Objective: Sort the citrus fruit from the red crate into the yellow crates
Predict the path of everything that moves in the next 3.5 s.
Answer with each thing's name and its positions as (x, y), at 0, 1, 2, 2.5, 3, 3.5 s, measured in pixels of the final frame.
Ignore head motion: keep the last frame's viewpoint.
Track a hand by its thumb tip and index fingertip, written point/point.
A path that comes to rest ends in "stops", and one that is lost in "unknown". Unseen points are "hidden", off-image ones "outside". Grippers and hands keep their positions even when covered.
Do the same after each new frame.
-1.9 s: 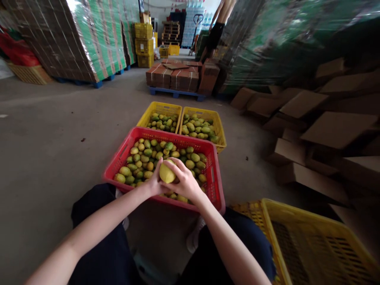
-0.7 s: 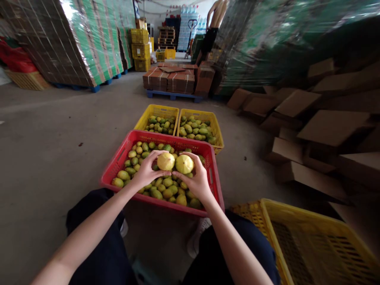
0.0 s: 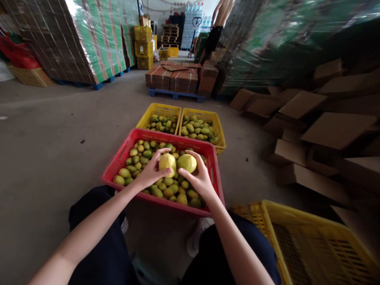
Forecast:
yellow lemon: (167, 165) (161, 162) (160, 159) (164, 154) stops
yellow-green lemon: (187, 164) (180, 167) (188, 165) (184, 160) stops
left hand: (173, 170)/(171, 153) (161, 152)/(165, 153) (155, 149)/(161, 146) (157, 144)/(163, 137) stops
right hand: (179, 168)/(184, 154) (183, 159)/(178, 157) (193, 155)/(188, 151) (193, 150)/(187, 145) (190, 148)/(188, 145) (189, 148)/(186, 144)

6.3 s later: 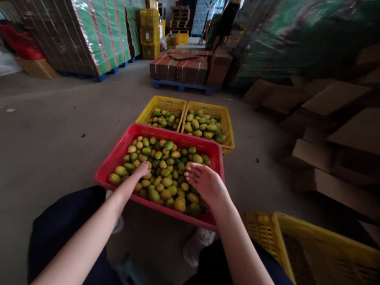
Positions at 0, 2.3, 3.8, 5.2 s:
large green lemon: hidden (194, 162) (188, 167) hidden
right hand: (197, 166)/(193, 165) (201, 155)/(196, 155) (176, 174)/(190, 156) unknown

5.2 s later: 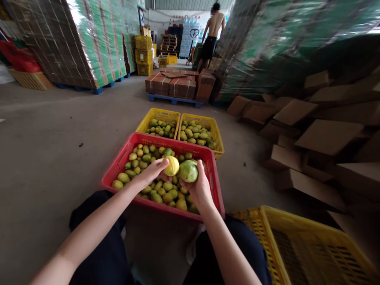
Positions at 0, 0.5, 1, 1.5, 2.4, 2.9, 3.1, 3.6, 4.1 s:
large green lemon: hidden (188, 166) (188, 164) (190, 169) (188, 173) (186, 172) stops
bright yellow lemon: (171, 165) (170, 160) (170, 161) (167, 161) (166, 164) (164, 165) (163, 166) stops
left hand: (168, 159)/(176, 165) (177, 170)/(171, 152) (173, 173)/(168, 152) (164, 155)/(169, 155) (164, 154)/(170, 158) (162, 154)/(167, 157) stops

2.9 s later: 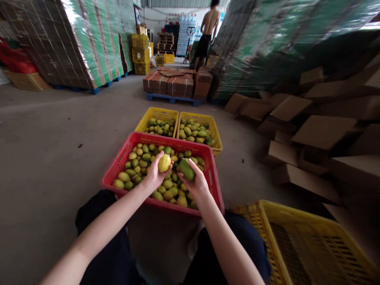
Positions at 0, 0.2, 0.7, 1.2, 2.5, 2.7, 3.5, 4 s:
large green lemon: (186, 169) (186, 171) (187, 171) (186, 172) (196, 160) (191, 162) (190, 162) (192, 168)
bright yellow lemon: (164, 163) (163, 164) (163, 164) (161, 164) (171, 155) (173, 159) (170, 157) (164, 164)
left hand: (162, 153)/(167, 155) (161, 155)/(167, 156) (161, 155)/(164, 156) (160, 155)/(165, 158) (175, 162)/(168, 147) (178, 168)/(173, 151) (171, 158)/(169, 148) (163, 155)/(170, 155)
right hand: (188, 161)/(187, 160) (188, 160)/(186, 162) (188, 160)/(188, 162) (187, 161)/(187, 162) (188, 163)/(200, 151) (186, 165)/(194, 153) (191, 160)/(195, 156) (197, 160)/(188, 156)

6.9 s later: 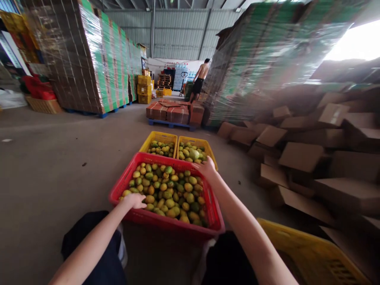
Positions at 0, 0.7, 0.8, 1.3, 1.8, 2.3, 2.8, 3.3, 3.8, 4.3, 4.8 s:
red plastic crate: (167, 192) (167, 192) (165, 192) (165, 193) (166, 198) (166, 202) stops
small green lemon: hidden hidden hidden hidden hidden hidden hidden (131, 188) (133, 179) (156, 182) (171, 194)
left hand: (146, 206)/(146, 201) (134, 215)/(136, 206) (130, 214)/(134, 206) (137, 210)/(136, 204) (130, 223)/(131, 225) (144, 213)/(144, 212) (149, 205)/(147, 205) (131, 181)/(136, 183) (129, 176)/(135, 175) (158, 182)/(157, 180) (174, 202)/(174, 187)

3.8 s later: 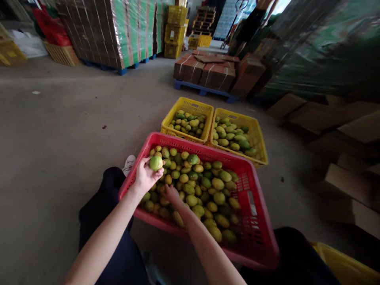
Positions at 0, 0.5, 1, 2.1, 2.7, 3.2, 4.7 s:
small green lemon: (156, 163) (189, 177) (213, 204) (202, 193) (203, 181) (211, 189) (186, 189)
golden yellow lemon: hidden (221, 198) (234, 200) (219, 209) (231, 197) (234, 198) (239, 215)
left hand: (151, 158)/(158, 159) (193, 179)/(190, 172) (217, 216)/(220, 195) (202, 180)/(204, 199) (211, 196)/(199, 171) (213, 202)/(209, 179) (187, 174)/(197, 184)
right hand: (163, 193)/(164, 186) (221, 195)/(211, 186) (225, 202)/(240, 190) (224, 194)/(212, 203) (227, 201)/(232, 187) (230, 206)/(240, 192) (245, 196)/(231, 197)

